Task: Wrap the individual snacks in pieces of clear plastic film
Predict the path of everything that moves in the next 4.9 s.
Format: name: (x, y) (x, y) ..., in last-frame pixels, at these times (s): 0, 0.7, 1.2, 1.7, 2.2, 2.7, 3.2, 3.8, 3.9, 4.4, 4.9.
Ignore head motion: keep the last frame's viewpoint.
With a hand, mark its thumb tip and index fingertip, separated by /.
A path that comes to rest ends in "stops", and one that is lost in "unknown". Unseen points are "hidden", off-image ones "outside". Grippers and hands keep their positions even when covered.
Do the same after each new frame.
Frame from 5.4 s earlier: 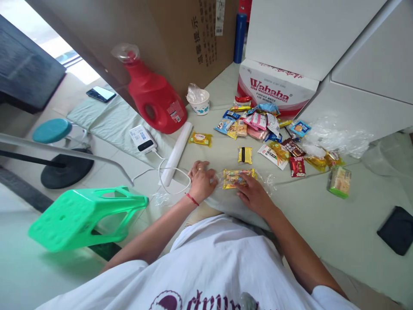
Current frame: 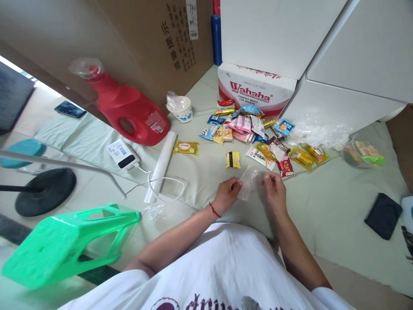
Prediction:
clear plastic film piece: (248, 183) (256, 187) (252, 177) (247, 182) (252, 189) (253, 186) (250, 185) (249, 186) (247, 185) (249, 189) (260, 192)
left hand: (246, 184)/(240, 192) (252, 181)/(249, 187) (233, 172)/(227, 175) (233, 180)/(231, 181) (250, 182)/(242, 178) (230, 174)/(225, 175) (229, 178)/(223, 176) (233, 174)/(226, 176) (230, 173)/(223, 175) (214, 179)/(213, 170) (246, 194)/(247, 185)
right hand: (261, 177)/(259, 176) (257, 186)/(259, 187) (275, 192)/(273, 193) (262, 168)/(262, 167) (258, 178)/(261, 177) (274, 198)/(274, 199) (265, 187)/(265, 189) (260, 185)/(257, 183) (260, 183)/(258, 182) (282, 171)/(281, 168) (251, 213)/(243, 207)

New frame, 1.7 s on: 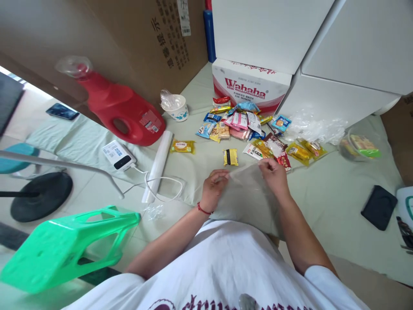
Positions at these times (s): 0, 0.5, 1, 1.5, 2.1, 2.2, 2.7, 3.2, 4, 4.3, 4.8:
clear plastic film piece: (245, 178) (250, 185) (251, 182) (247, 182) (246, 182) (245, 181) (247, 186) (258, 188) (263, 192) (251, 195) (252, 193)
left hand: (230, 177)/(229, 178) (248, 178)/(239, 175) (228, 171)/(222, 172) (226, 175)/(221, 174) (230, 171)/(224, 173) (227, 170)/(221, 172) (212, 177)/(211, 168) (244, 190)/(246, 182) (256, 194)/(256, 196) (248, 184)/(253, 176) (237, 182)/(241, 169)
right hand: (259, 164)/(259, 164) (256, 174)/(258, 173) (272, 193)/(272, 194) (263, 183)/(263, 185) (257, 181)/(255, 179) (258, 179)/(256, 178) (279, 166)/(279, 163) (249, 210)/(241, 204) (226, 209)/(219, 197) (246, 191)/(241, 182) (263, 167)/(262, 161)

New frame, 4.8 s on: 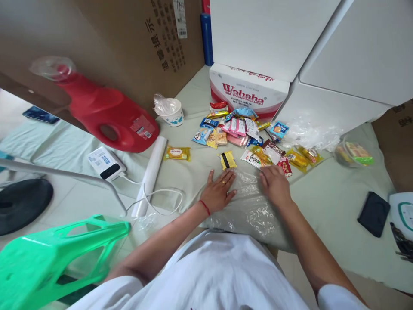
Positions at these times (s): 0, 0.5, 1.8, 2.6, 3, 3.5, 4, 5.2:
clear plastic film piece: (250, 202) (252, 199) (246, 203) (246, 198) (245, 183) (248, 182) (234, 191) (252, 196)
yellow packet with black stripe: (227, 160) (227, 160) (242, 191) (248, 193) (248, 193) (250, 191) (246, 191) (251, 195)
white snack packet: (256, 158) (269, 159) (235, 189) (246, 194) (246, 194) (252, 194) (242, 192) (253, 197)
left hand: (235, 192)/(239, 177) (234, 189)/(239, 175) (230, 188)/(234, 175) (216, 235)/(223, 222) (217, 177)/(215, 179) (236, 194)/(245, 188) (212, 181)/(220, 178) (248, 193)/(238, 185)
right hand: (262, 175)/(260, 169) (275, 163)/(272, 159) (244, 199)/(241, 183) (265, 230)/(260, 226) (269, 187)/(269, 190) (247, 167)/(246, 165) (249, 204)/(237, 197) (264, 194)/(263, 193)

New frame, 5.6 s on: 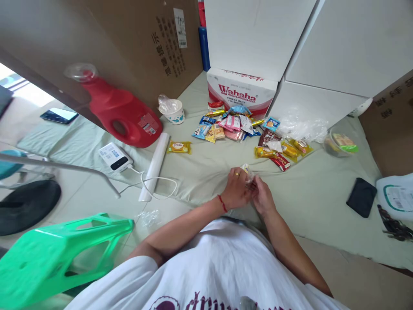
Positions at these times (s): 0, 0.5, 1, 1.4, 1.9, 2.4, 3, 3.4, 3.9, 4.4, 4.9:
clear plastic film piece: (248, 177) (280, 173) (337, 135) (339, 136) stops
white snack packet: (247, 174) (280, 173) (337, 134) (339, 135) stops
clear plastic film piece: (275, 146) (275, 146) (275, 146) (275, 146) (283, 145) (243, 176) (245, 178) (242, 186) (244, 181) (243, 176) (246, 184)
left hand: (248, 190)/(248, 182) (229, 178)/(230, 171) (209, 182)/(212, 182) (212, 184)/(215, 184) (214, 181)/(216, 182) (241, 178)/(237, 182) (235, 172)/(231, 176) (239, 183)/(237, 185) (247, 181)/(240, 178) (228, 170)/(222, 172) (229, 177)/(221, 176)
right hand: (254, 175)/(245, 179) (291, 174)/(284, 173) (343, 122)/(340, 131) (331, 129)/(327, 126) (279, 148)/(277, 145) (257, 172)/(253, 174) (249, 181)/(254, 173) (250, 175)/(249, 177) (254, 176)/(253, 179) (266, 184)/(266, 185) (251, 173)/(253, 174)

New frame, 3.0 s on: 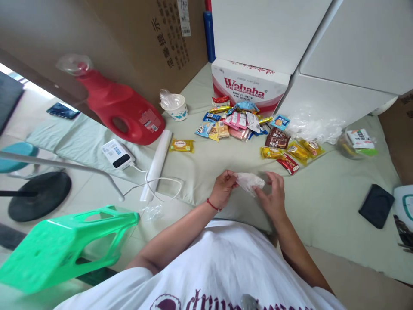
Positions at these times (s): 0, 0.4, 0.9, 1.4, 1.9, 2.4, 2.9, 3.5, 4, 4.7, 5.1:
clear plastic film piece: (250, 182) (246, 189) (249, 185) (248, 179) (251, 187) (247, 183) (251, 183) (248, 172) (246, 184) (244, 188) (244, 184)
left hand: (240, 175)/(235, 178) (243, 187)/(240, 188) (251, 185)/(244, 181) (232, 172)/(225, 174) (233, 179)/(225, 178) (234, 185)/(229, 169) (232, 170)/(229, 177) (225, 162)/(228, 168) (213, 163)/(215, 169) (226, 196)/(226, 200) (224, 188)/(234, 179)
right hand: (254, 185)/(259, 176) (255, 179)/(253, 179) (259, 181)/(258, 183) (273, 189)/(272, 189) (257, 177)/(259, 177) (257, 177)/(261, 179) (268, 179)/(272, 182) (271, 178)/(268, 177) (285, 171)/(282, 175) (269, 177)/(270, 174) (259, 156)/(258, 159)

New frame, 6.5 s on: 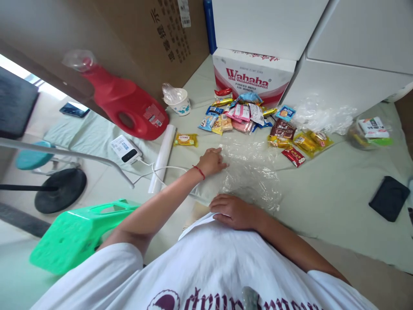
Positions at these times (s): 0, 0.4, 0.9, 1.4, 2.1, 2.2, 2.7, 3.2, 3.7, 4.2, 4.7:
clear plastic film piece: (248, 174) (240, 181) (240, 181) (240, 181) (240, 181) (240, 181) (240, 181) (240, 181) (240, 181) (237, 174) (235, 164)
dark brown snack packets: (283, 130) (283, 130) (280, 131) (237, 167) (241, 171) (241, 168) (241, 168) (244, 167) (237, 175) (235, 171) (235, 171)
left hand: (227, 165)/(220, 167) (220, 185)/(225, 162) (218, 189)/(227, 163) (218, 191)/(228, 163) (215, 191)/(222, 163) (214, 191)/(222, 163) unknown
right hand: (212, 220)/(208, 219) (299, 150)/(298, 151) (277, 134)/(287, 130) (241, 175)/(238, 162) (243, 172)/(243, 162) (242, 171)/(242, 160) (245, 175)/(244, 163) (247, 174)/(248, 164) (241, 188)/(243, 174) (259, 184)/(257, 187) (261, 166)/(263, 169)

